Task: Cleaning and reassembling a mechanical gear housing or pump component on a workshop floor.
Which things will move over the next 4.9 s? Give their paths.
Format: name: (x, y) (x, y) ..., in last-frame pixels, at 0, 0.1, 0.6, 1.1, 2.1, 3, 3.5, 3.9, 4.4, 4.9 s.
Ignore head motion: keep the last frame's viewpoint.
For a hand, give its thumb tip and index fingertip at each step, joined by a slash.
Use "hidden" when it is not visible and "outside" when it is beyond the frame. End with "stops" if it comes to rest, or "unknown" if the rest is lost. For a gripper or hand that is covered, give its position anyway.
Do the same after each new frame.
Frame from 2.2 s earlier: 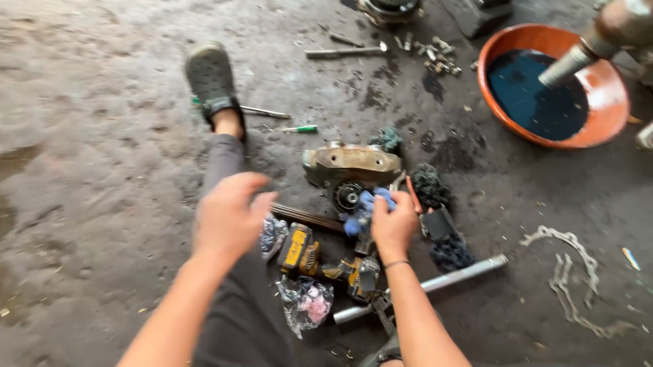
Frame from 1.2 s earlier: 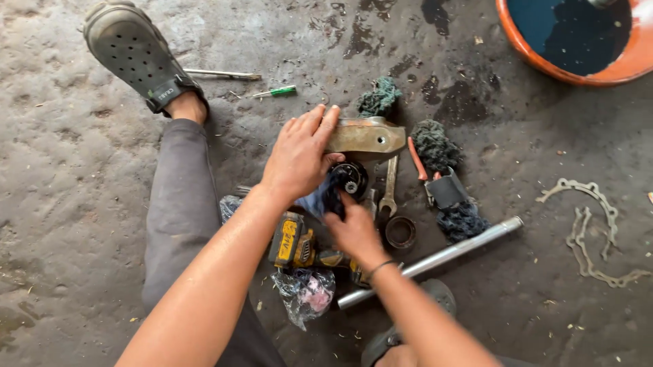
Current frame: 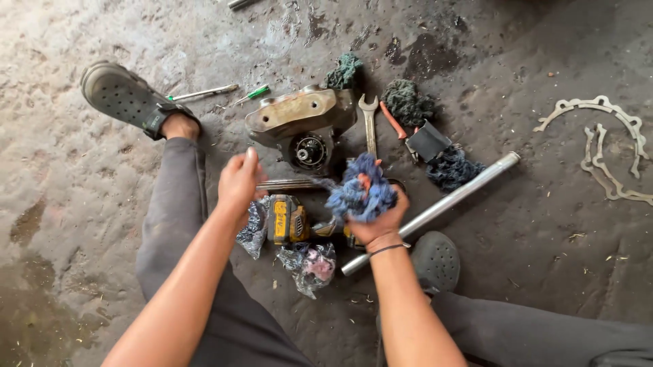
metal gear housing: (303, 126) (303, 126) (303, 126) (303, 126) (312, 146) (310, 145) stops
blue rag with orange patch: (361, 190) (318, 215) (244, 206) (280, 212) (281, 127) stops
small gray sandpaper piece: hidden hidden hidden hidden (352, 174) (344, 164) (344, 165) (340, 164) (334, 161) (338, 166)
left hand: (252, 151)/(259, 159) (261, 172)/(272, 181) (217, 189)/(222, 179) (276, 196)/(274, 194) (284, 118)/(271, 118) stops
right hand: (385, 181)/(357, 174) (333, 189)/(310, 195) (309, 193)/(303, 194) (319, 208)/(311, 187) (348, 177)/(360, 169) (335, 159)/(352, 156) (329, 160)/(345, 155) (327, 159)/(337, 156) (320, 156)/(327, 154) (324, 159)/(338, 160)

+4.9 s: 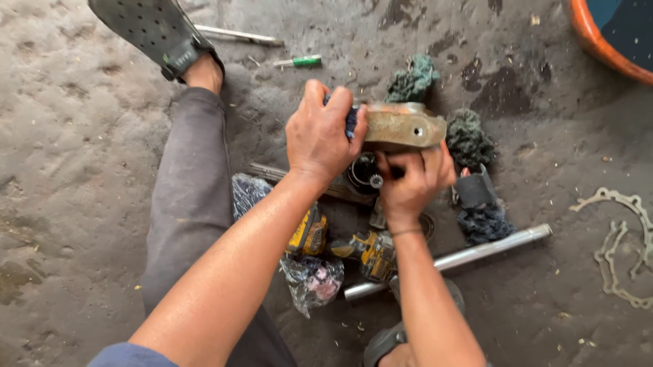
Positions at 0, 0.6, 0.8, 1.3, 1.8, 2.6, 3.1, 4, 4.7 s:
metal gear housing: (375, 142) (382, 141) (384, 137) (380, 140) (383, 138) (386, 142) (388, 141) (388, 160) (391, 180)
blue rag with orange patch: (351, 120) (352, 119) (354, 116) (350, 118) (351, 118) (353, 123) (352, 121) (341, 109) (292, 265)
small gray sandpaper piece: (395, 171) (401, 171) (405, 176) (401, 171) (405, 176) (406, 187) (399, 166) (439, 239) (371, 199)
left hand: (364, 106)/(346, 104) (367, 104)/(348, 104) (366, 105)/(347, 104) (362, 104)/(345, 105) (362, 108)/(347, 106) (365, 110)/(350, 108) (366, 111)/(352, 109) (353, 106)/(338, 96) (338, 210)/(333, 204)
right hand: (378, 157)/(396, 163) (388, 153)/(405, 164) (381, 163)/(400, 172) (385, 151)/(402, 162) (385, 165)/(402, 174) (389, 165)/(405, 174) (388, 151)/(405, 157) (444, 235)/(426, 244) (381, 196)/(377, 204)

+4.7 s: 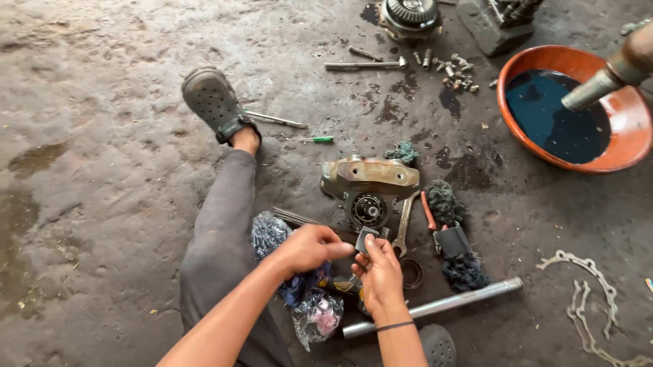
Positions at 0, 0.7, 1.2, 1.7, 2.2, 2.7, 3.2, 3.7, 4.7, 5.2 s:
metal gear housing: (369, 189) (369, 189) (369, 189) (369, 189) (376, 196) (378, 194) (378, 196) (382, 198) (387, 193) (384, 180)
blue rag with orange patch: (304, 282) (324, 271) (330, 270) (352, 261) (419, 217) (366, 236) (364, 238) (452, 216) (407, 225) (395, 183)
small gray sandpaper piece: (365, 240) (344, 221) (350, 220) (354, 214) (387, 191) (392, 188) (389, 189) (389, 189) (386, 186) (342, 153)
left hand: (341, 240)/(338, 237) (340, 225)/(336, 236) (344, 225)/(341, 235) (344, 216)/(346, 220) (382, 194)/(377, 190) (385, 194)/(377, 196) (383, 194)/(375, 196) (382, 194)/(373, 197) (380, 192)/(372, 195) (336, 159)/(343, 165)
right hand: (373, 238)/(370, 244) (413, 226)/(388, 203) (382, 245)/(381, 238) (359, 259)/(360, 244) (392, 238)/(393, 235) (368, 247)/(378, 248) (366, 237)/(372, 222) (449, 218)/(454, 211) (403, 223)/(403, 221) (389, 198)/(391, 193)

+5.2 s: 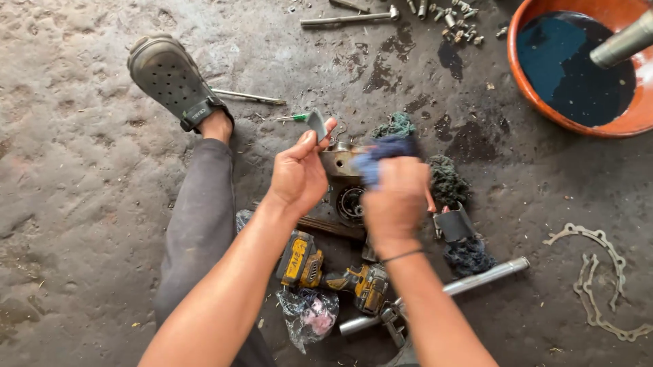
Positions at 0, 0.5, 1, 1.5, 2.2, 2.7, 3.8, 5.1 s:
metal gear housing: (351, 179) (351, 179) (351, 179) (351, 179) (399, 143) (406, 171) (306, 152) (333, 151)
blue rag with orange patch: (382, 159) (460, 162) (361, 154) (435, 157) (386, 187) (354, 217) (345, 164) (413, 170)
small gray sandpaper piece: (317, 124) (337, 123) (324, 116) (329, 120) (390, 90) hidden (291, 110) (283, 101)
left hand: (310, 133)/(319, 139) (330, 129)/(345, 127) (322, 119)/(336, 114) (326, 128)/(334, 128) (375, 83)/(367, 88) (390, 130)/(382, 128) (290, 117)/(291, 127) (282, 111)/(282, 123)
right hand: (376, 177)/(378, 172) (452, 176)/(459, 168) (370, 163)/(362, 147) (441, 165)/(445, 149) (380, 182)/(368, 178) (366, 209)/(354, 214) (361, 173)/(364, 153) (422, 181)/(417, 169)

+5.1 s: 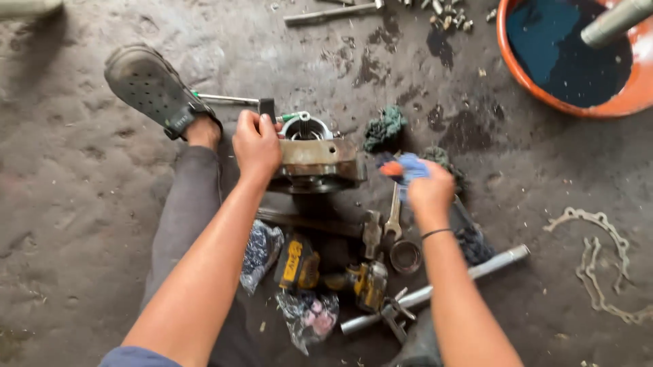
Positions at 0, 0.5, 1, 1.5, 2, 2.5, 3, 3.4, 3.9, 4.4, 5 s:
metal gear housing: (311, 160) (304, 162) (311, 165) (302, 161) (324, 156) (305, 173) (317, 170) (305, 186) stops
blue rag with orange patch: (405, 171) (333, 185) (387, 193) (343, 188) (350, 167) (335, 169) (304, 236) (281, 217) (294, 207) (265, 282) (293, 212)
small gray sandpaper piece: (266, 109) (271, 114) (268, 114) (271, 117) (295, 130) (275, 152) (273, 142) (203, 173) (242, 172) (222, 169) (252, 196)
left hand: (266, 119)/(267, 132) (270, 118)/(270, 130) (267, 120)/(268, 131) (267, 122)/(267, 134) (295, 134)/(297, 144) (272, 154)/(274, 165) (269, 148)/(273, 158) (205, 180)/(215, 185) (237, 176)/(247, 180) (223, 176)/(231, 182) (246, 206)/(254, 211)
right hand: (415, 182)/(410, 170) (334, 187)/(338, 183) (385, 202)/(385, 185) (350, 184)/(348, 182) (323, 194)/(347, 165) (334, 191)/(330, 170) (312, 244)/(305, 231) (287, 242)/(275, 221) (296, 235)/(274, 208) (270, 268)/(261, 267) (306, 216)/(300, 214)

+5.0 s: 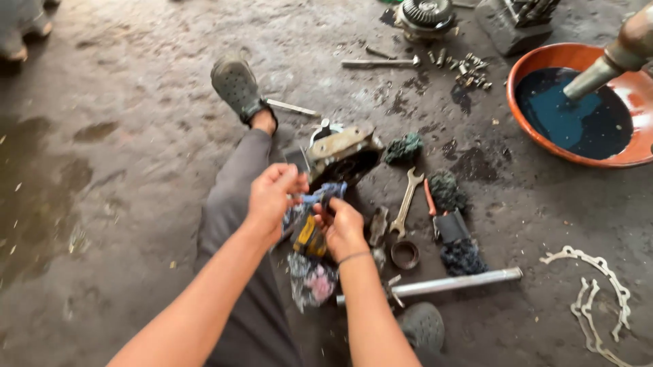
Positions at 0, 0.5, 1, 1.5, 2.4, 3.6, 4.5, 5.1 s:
blue rag with orange patch: (323, 197) (321, 203) (323, 193) (357, 238) (375, 177) (322, 208) (310, 192) (361, 122)
small gray sandpaper piece: (297, 162) (248, 104) (226, 99) (253, 114) (346, 103) (332, 106) (325, 111) (319, 111)
left hand: (291, 168)/(296, 174) (244, 113)/(252, 122) (219, 107)/(231, 115) (253, 123)/(259, 131) (345, 106)/(335, 107) (332, 110)/(322, 111) (325, 114)/(315, 115) (319, 115)/(310, 116)
right hand: (333, 202)/(328, 200) (324, 200)/(322, 204) (321, 187)/(333, 183) (354, 229)/(367, 234) (381, 179)/(385, 175) (317, 213)/(319, 212) (317, 206)/(315, 189) (367, 134)/(360, 128)

